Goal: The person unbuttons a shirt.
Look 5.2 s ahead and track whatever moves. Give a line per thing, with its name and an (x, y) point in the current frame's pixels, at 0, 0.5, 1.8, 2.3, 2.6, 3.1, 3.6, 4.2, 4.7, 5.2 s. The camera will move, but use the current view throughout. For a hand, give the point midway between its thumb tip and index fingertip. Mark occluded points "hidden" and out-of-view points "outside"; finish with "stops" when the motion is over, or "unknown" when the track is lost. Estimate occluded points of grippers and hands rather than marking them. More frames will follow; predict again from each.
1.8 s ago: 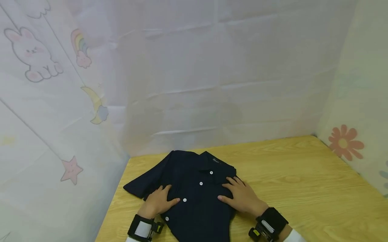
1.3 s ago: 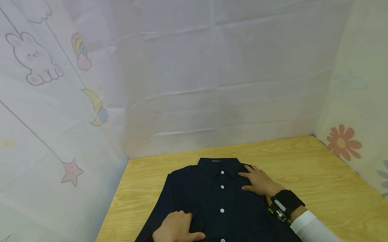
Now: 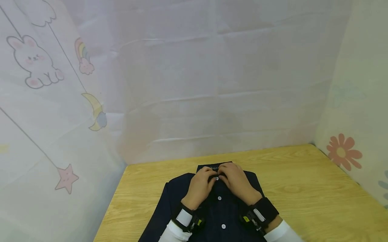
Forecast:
left hand: (222, 177) (212, 175) (219, 185) (221, 192) (221, 191) (219, 184) (217, 181) (215, 177) (209, 172) (217, 176)
right hand: (223, 177) (217, 174) (220, 187) (223, 194) (223, 194) (220, 191) (220, 184) (217, 183) (217, 182) (226, 174)

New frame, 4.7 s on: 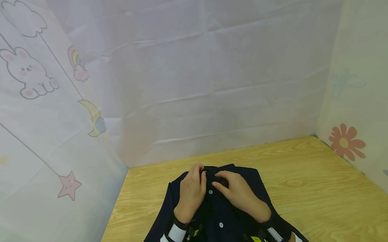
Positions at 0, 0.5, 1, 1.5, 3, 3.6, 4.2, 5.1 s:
left hand: (209, 172) (217, 175) (215, 177) (217, 180) (215, 182) (216, 180) (222, 181) (216, 181)
right hand: (217, 181) (227, 172) (226, 172) (218, 184) (217, 183) (219, 183) (223, 175) (224, 171)

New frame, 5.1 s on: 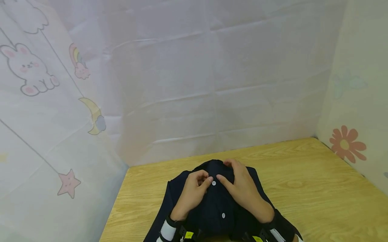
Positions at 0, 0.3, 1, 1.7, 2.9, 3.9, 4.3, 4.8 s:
left hand: (217, 181) (214, 177) (217, 185) (216, 183) (215, 179) (212, 176) (216, 188) (211, 233)
right hand: (224, 171) (220, 182) (220, 183) (218, 185) (221, 182) (223, 178) (230, 187) (246, 224)

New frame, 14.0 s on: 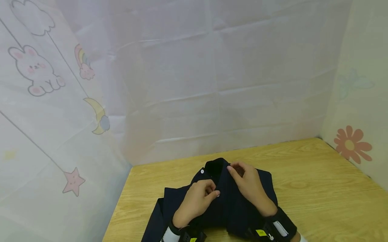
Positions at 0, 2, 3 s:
left hand: (223, 194) (217, 185) (199, 178)

